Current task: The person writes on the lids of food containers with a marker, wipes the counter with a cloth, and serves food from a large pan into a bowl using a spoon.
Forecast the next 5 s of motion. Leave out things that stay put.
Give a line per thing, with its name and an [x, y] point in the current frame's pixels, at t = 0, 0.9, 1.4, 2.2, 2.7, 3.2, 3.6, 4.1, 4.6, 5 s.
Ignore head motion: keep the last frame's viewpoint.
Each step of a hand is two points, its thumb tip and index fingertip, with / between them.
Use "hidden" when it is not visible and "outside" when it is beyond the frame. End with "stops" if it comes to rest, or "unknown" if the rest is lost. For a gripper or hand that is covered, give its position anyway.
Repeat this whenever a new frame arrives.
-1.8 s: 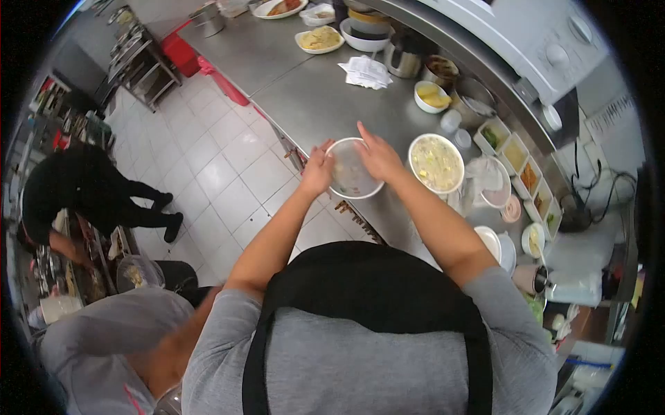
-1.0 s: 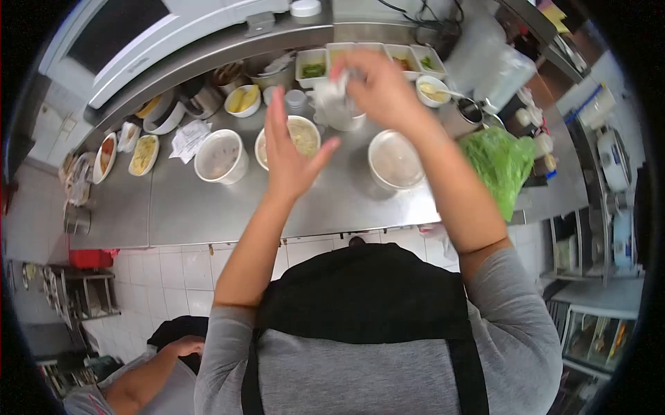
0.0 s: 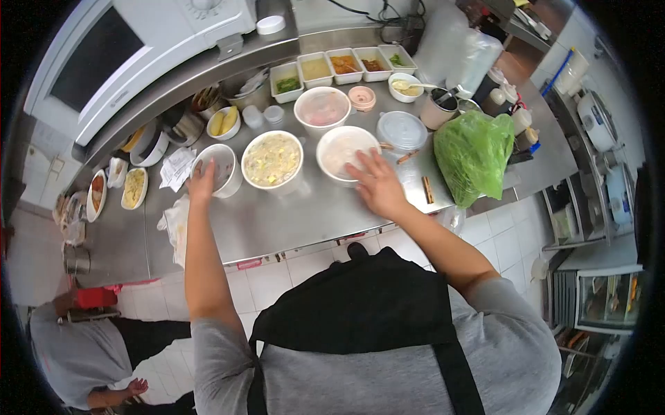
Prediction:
white lidded tub of dark food: [218, 170] [232, 152] [239, 143] stops
white lidded tub of pale food: [348, 154] [341, 163] [341, 163] [341, 163] [341, 163] [341, 163] [341, 163] [348, 174] [355, 167] [355, 167]
blue tape dispenser: hidden [537, 142] [519, 138] [524, 144] [539, 142] [533, 150] [533, 150] [533, 150] [533, 150] [537, 146]
left hand: [214, 161]/[201, 160] [372, 111]/[361, 101] [548, 179]/[544, 184] [534, 156]/[528, 163] [554, 175]/[552, 173] [334, 180]/[307, 188] [324, 214]/[306, 213] [323, 198]/[318, 187] [523, 184]/[512, 156] [541, 159]/[535, 169]
right hand: [360, 188]/[348, 167] [565, 136]/[561, 136] [530, 157]/[539, 141] [572, 219]/[579, 201] [535, 235]/[536, 222] [427, 117]/[413, 97] [365, 173]/[361, 163] [365, 131]/[361, 120] [538, 148]/[545, 145] [574, 188]/[579, 175]

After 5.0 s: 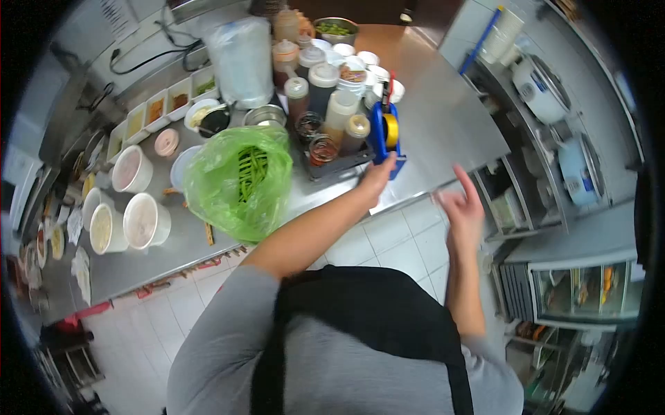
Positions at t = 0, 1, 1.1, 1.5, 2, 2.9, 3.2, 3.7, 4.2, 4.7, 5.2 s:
white lidded tub of pink food: [131, 169] [131, 169] [131, 169] [131, 169] [131, 169] [131, 169] [131, 169] [131, 169] [131, 169] [119, 179] hidden
blue tape dispenser: [388, 135] [377, 150] [377, 150] [377, 150] [377, 150] [390, 138] [388, 134] [387, 146] stops
left hand: [392, 153]/[396, 167] [67, 262]/[61, 269] [74, 270]/[69, 278] [104, 265]/[95, 271] [99, 275]/[82, 282] [394, 159]/[398, 175] [400, 169]/[393, 171] [200, 142]/[178, 111] [111, 197]/[102, 196] [94, 194]/[107, 181] [70, 190]/[75, 151]
right hand: [438, 196]/[456, 169] [138, 221]/[132, 192] [104, 199]/[98, 178] [109, 209]/[105, 200] [88, 214]/[85, 210] [435, 209]/[449, 186] [402, 262]/[414, 249] [330, 215]/[330, 178] [139, 134]/[137, 128] [123, 149]/[126, 164] [305, 56]/[314, 36]

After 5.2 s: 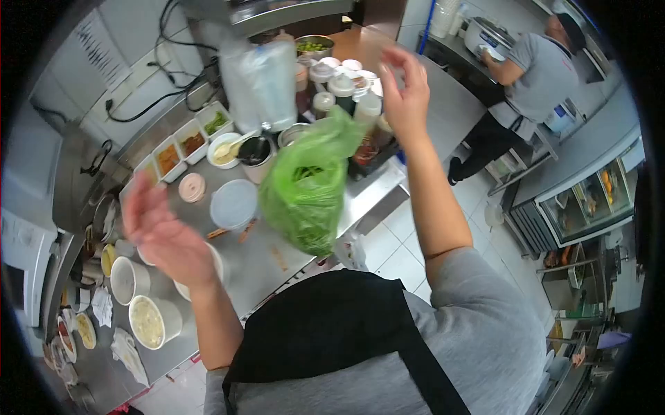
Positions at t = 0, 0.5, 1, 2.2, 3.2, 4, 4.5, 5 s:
left hand: [145, 233]/[134, 186] [415, 139]/[416, 145] [410, 148]/[407, 151] [128, 310]/[118, 312] [108, 329]/[114, 325] [338, 240]/[357, 204] [266, 279]/[255, 266] [236, 308]/[217, 297]
right hand: [383, 68]/[386, 52] [452, 138]/[458, 123] [450, 241]/[455, 226] [132, 255]/[128, 246] [165, 223]/[146, 195] [355, 174]/[342, 163] [397, 59]/[394, 56] [389, 77]/[385, 75]

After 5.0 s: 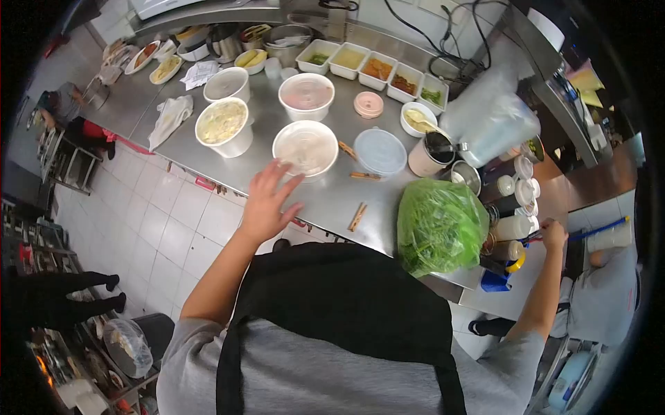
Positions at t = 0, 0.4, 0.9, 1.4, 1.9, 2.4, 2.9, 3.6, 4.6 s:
black marker: hidden [498, 215] [317, 172] [321, 146] [317, 141] [317, 141] [321, 142] [329, 142] [332, 147]
left hand: [299, 204]/[302, 181] [353, 212]/[364, 181] [291, 168]/[303, 190] [299, 196]/[302, 187] [292, 199]/[290, 193] stops
right hand: [546, 229]/[545, 224] [536, 238]/[545, 225] [356, 145]/[360, 136] [356, 114]/[326, 118] [302, 128]/[306, 139] [305, 128]/[308, 140] [310, 127]/[314, 140] [322, 126]/[325, 139] [322, 133]/[321, 141]

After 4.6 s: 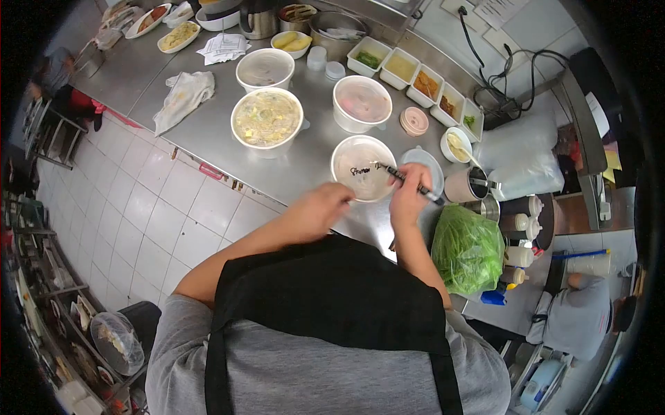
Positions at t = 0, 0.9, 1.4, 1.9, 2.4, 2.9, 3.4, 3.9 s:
white lidded tub of yellow food: [267, 119] [287, 150] [288, 149] [289, 151] [222, 109] stops
white lidded tub of pale food: [364, 168] [364, 168] [364, 168] [364, 168] [375, 154] [382, 159] [371, 126] [354, 107]
white lidded tub of pink food: [362, 103] [362, 103] [362, 103] [362, 103] [362, 103] [359, 104] [311, 137] [312, 152]
black marker: [410, 184] [312, 143] [318, 142] [351, 133] [374, 196] [423, 172] [412, 139] [349, 147]
left hand: [348, 208]/[349, 199] [259, 154]/[255, 147] [258, 154]/[254, 145] [253, 152]/[250, 144] [307, 120]/[289, 108] [327, 111]/[318, 118] [288, 149]/[282, 161] [301, 174]/[298, 196]
right hand: [403, 166]/[399, 173] [290, 146]/[295, 144] [297, 140]/[302, 140] [330, 121]/[331, 125] [362, 189]/[365, 178] [412, 162]/[419, 155] [407, 130]/[413, 126] [330, 142]/[332, 142]

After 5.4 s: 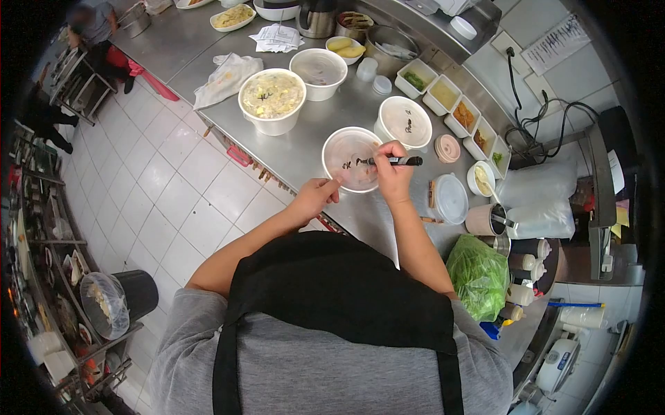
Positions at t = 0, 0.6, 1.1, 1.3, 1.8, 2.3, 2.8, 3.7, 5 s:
white lidded tub of dark food: [318, 72] [318, 72] [318, 72] [318, 72] [318, 72] [340, 99] [362, 162] [372, 165] [373, 166]
white lidded tub of pink food: [353, 160] [354, 160] [355, 164] [366, 159] [416, 106] stops
black marker: [394, 161] [398, 158] [415, 189] [438, 196] [476, 158] [473, 202] [392, 159] [389, 171] [412, 174]
left hand: [339, 180]/[333, 202] [340, 180]/[331, 200] [328, 160]/[318, 165] [335, 151]/[329, 159] [366, 83]/[363, 102] [339, 113]/[345, 122] [321, 163]/[313, 166] [345, 172]/[339, 175] [345, 173]/[340, 177]
right hand: [376, 154]/[379, 157] [384, 151]/[385, 155] [413, 175]/[416, 169] [438, 180]/[442, 172] [478, 142]/[479, 140] [468, 187]/[470, 185] [373, 153]/[382, 153] [372, 166]/[379, 169] [392, 166]/[398, 170]

